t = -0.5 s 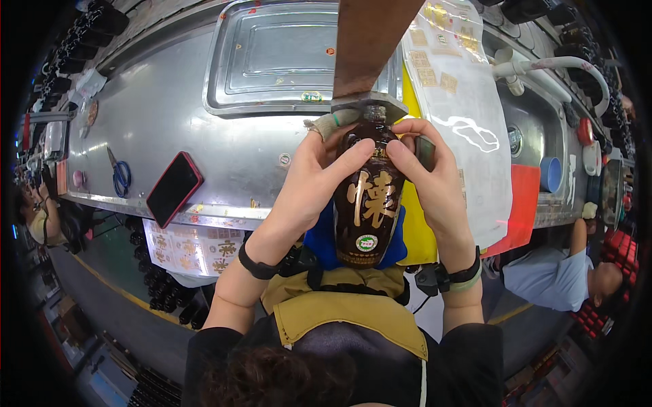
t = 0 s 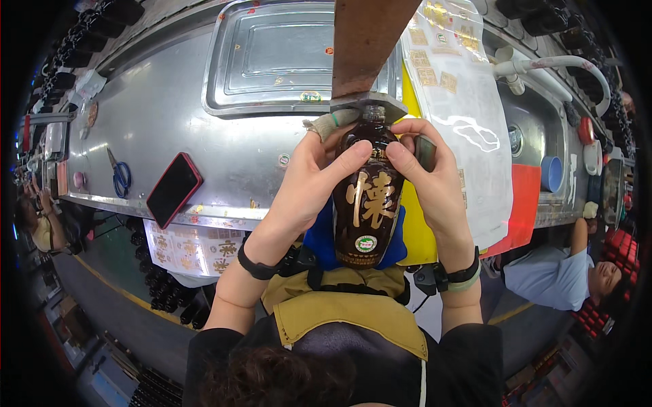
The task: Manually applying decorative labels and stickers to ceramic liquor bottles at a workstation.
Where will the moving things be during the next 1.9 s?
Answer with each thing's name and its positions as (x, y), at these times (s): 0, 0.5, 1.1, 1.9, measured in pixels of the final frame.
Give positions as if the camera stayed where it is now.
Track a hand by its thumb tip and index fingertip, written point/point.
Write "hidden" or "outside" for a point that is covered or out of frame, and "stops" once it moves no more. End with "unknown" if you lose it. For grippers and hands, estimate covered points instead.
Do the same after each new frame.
dark green squeegee card: (425, 153) (423, 154) (416, 182) (396, 205)
left hand: (367, 145)/(363, 117) (372, 154)/(361, 117) (351, 143)/(353, 119) (356, 146)/(352, 120)
right hand: (384, 148)/(390, 134) (383, 150)/(391, 134) (425, 167)/(425, 142) (401, 187)/(405, 171)

